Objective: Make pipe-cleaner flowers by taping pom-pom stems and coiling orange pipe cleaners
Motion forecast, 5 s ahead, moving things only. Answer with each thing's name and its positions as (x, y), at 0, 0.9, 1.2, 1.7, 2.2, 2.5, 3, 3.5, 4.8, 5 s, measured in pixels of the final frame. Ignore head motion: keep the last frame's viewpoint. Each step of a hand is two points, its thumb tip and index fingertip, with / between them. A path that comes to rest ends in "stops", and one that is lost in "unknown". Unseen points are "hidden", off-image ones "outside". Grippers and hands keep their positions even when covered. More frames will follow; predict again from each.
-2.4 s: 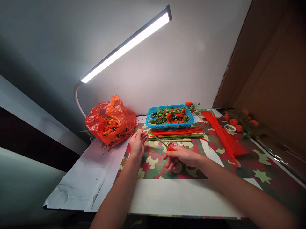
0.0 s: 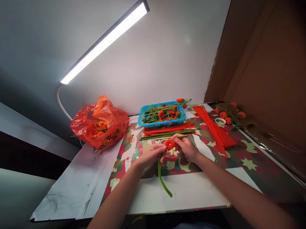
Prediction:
left hand: (167, 147)/(168, 154) (171, 147)/(169, 153) (170, 146)/(168, 153) (171, 148)/(168, 155) (169, 146)/(168, 154) (172, 150)/(170, 158) (171, 148)/(169, 157) (170, 148)/(167, 157) (171, 145)/(170, 153) (173, 150)/(171, 143)
right hand: (172, 136)/(173, 142) (173, 136)/(173, 140) (173, 136)/(174, 139) (171, 139)/(172, 143) (173, 136)/(173, 142) (175, 133)/(177, 144) (168, 146)/(168, 146) (173, 138)/(170, 142) (175, 134)/(172, 139) (177, 133)/(173, 136)

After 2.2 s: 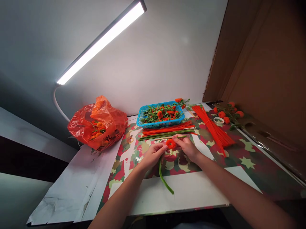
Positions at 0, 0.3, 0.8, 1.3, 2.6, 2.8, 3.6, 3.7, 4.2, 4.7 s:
orange pipe-cleaner flower with green stem: (170, 144) (172, 146) (171, 144) (170, 144) (166, 146) (170, 145) (166, 147) (167, 147) (165, 143) (163, 142)
left hand: (168, 146)/(167, 154) (171, 150)/(169, 158) (170, 148)/(168, 157) (169, 148)/(166, 157) (170, 145)/(169, 153) (172, 150)/(170, 143) (166, 146)/(166, 144) (167, 148)/(166, 145) (163, 140)/(164, 142) (162, 143)/(153, 129)
right hand: (172, 136)/(172, 142) (174, 133)/(176, 144) (167, 146)/(167, 147) (172, 138)/(169, 142) (173, 134)/(170, 139) (176, 133)/(172, 136) (173, 136)/(171, 140) (172, 137)/(170, 142) (174, 140)/(172, 141) (169, 149)/(171, 145)

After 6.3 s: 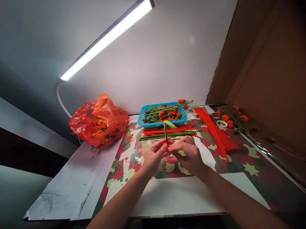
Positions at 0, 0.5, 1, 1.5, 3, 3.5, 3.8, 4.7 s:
orange pipe-cleaner flower with green stem: (166, 145) (169, 146) (165, 149) (163, 158) (167, 150) (167, 156) (169, 158) (171, 153)
left hand: (167, 144)/(170, 140) (167, 144)/(172, 142) (162, 139)/(164, 149) (163, 139)/(164, 151) (167, 146)/(168, 148) (169, 145)/(169, 150) (170, 144)/(171, 152) (172, 157)/(177, 154)
right hand: (172, 149)/(170, 152) (173, 145)/(173, 143) (168, 147)/(167, 148) (168, 158)/(161, 160) (171, 149)/(170, 152) (168, 152)/(171, 156) (164, 157)/(170, 157) (173, 156)/(176, 160)

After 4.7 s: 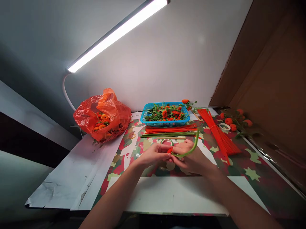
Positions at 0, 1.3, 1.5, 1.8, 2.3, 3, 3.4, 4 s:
orange pipe-cleaner flower with green stem: (172, 152) (178, 147) (171, 142) (170, 143) (171, 144) (170, 144) (170, 142) (168, 139)
left hand: (174, 156)/(179, 153) (170, 152)/(178, 148) (172, 146)/(172, 141) (171, 144)/(171, 141) (171, 144)/(169, 146) (173, 147)/(172, 149) (172, 144)/(172, 146) (170, 144)/(170, 142)
right hand: (174, 155)/(177, 159) (174, 143)/(177, 150) (173, 142)/(175, 148) (173, 142)/(172, 144) (169, 149)/(170, 153) (169, 149)/(172, 153) (171, 148)/(173, 151) (174, 144)/(172, 146)

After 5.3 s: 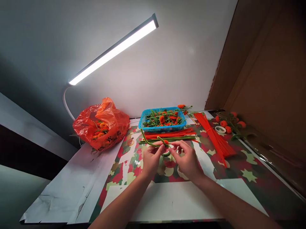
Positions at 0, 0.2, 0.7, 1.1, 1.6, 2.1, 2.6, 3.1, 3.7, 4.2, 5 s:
orange pipe-cleaner flower with green stem: (164, 143) (165, 144) (167, 144) (166, 144) (168, 147) (170, 153) (169, 154) (169, 157) (169, 159) (170, 156) (170, 152)
left hand: (165, 145)/(165, 144) (166, 146)/(165, 144) (167, 150)/(169, 147) (166, 147)/(166, 145) (171, 151)/(171, 145) (169, 152)/(169, 152) (168, 151)/(169, 151) (169, 150)/(168, 153) (174, 154)/(170, 159) (175, 152)/(171, 156) (170, 151)/(169, 149)
right hand: (171, 148)/(170, 146) (170, 148)/(168, 148) (169, 146)/(169, 150) (170, 146)/(170, 151) (171, 148)/(170, 151) (172, 149)/(171, 148) (172, 149)/(170, 153) (169, 156)/(168, 161) (171, 164)/(175, 169) (171, 163)/(176, 163) (170, 155)/(177, 159)

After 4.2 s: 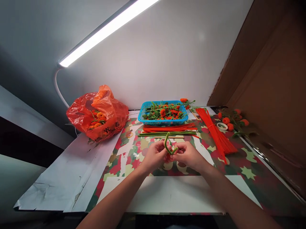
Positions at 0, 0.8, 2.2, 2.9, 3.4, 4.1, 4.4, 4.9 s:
orange pipe-cleaner flower with green stem: (171, 150) (171, 146) (168, 142) (167, 142) (166, 141) (166, 140) (166, 140) (164, 138)
left hand: (176, 147)/(171, 150) (171, 146)/(170, 144) (167, 141)/(169, 138) (168, 143)/(168, 138) (166, 142)/(165, 137) (167, 142)/(164, 139) (167, 142)/(164, 138) (164, 139)/(161, 136)
right hand: (171, 158)/(176, 158) (170, 150)/(177, 154) (170, 146)/(170, 150) (169, 148)/(170, 152) (170, 146)/(170, 147) (170, 144)/(169, 145) (170, 142)/(169, 145) (169, 142)/(170, 143)

